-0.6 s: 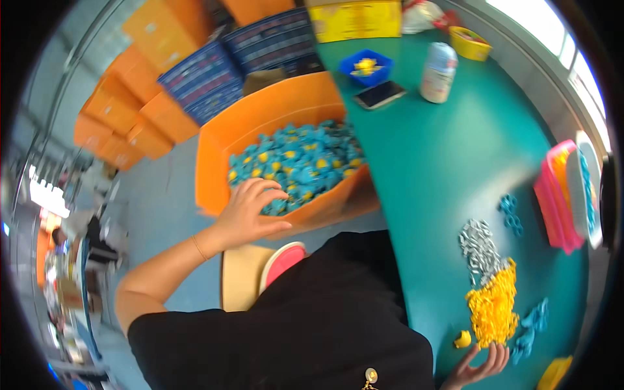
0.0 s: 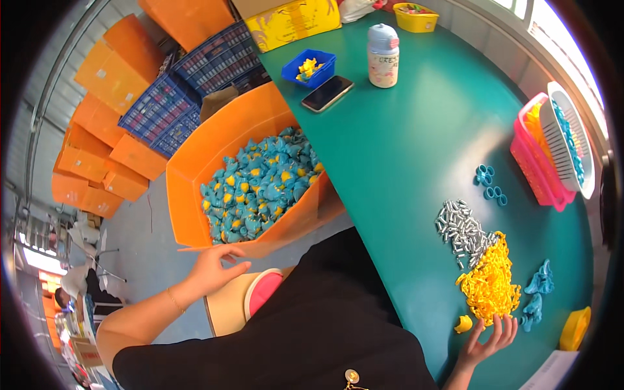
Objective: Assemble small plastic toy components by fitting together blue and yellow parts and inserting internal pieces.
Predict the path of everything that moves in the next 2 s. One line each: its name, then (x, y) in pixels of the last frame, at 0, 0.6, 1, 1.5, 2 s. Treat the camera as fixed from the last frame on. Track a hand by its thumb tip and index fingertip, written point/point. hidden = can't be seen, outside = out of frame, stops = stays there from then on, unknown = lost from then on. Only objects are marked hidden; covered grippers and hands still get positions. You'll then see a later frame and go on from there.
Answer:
left hand: (248, 268)/(241, 257) (313, 114)/(307, 100) (339, 147)/(343, 113) (344, 197)/(371, 164) (348, 197)/(369, 162)
right hand: (485, 322)/(498, 317) (490, 323)/(503, 320) (485, 318)/(505, 314) (481, 321)/(503, 315) (485, 323)/(508, 325)

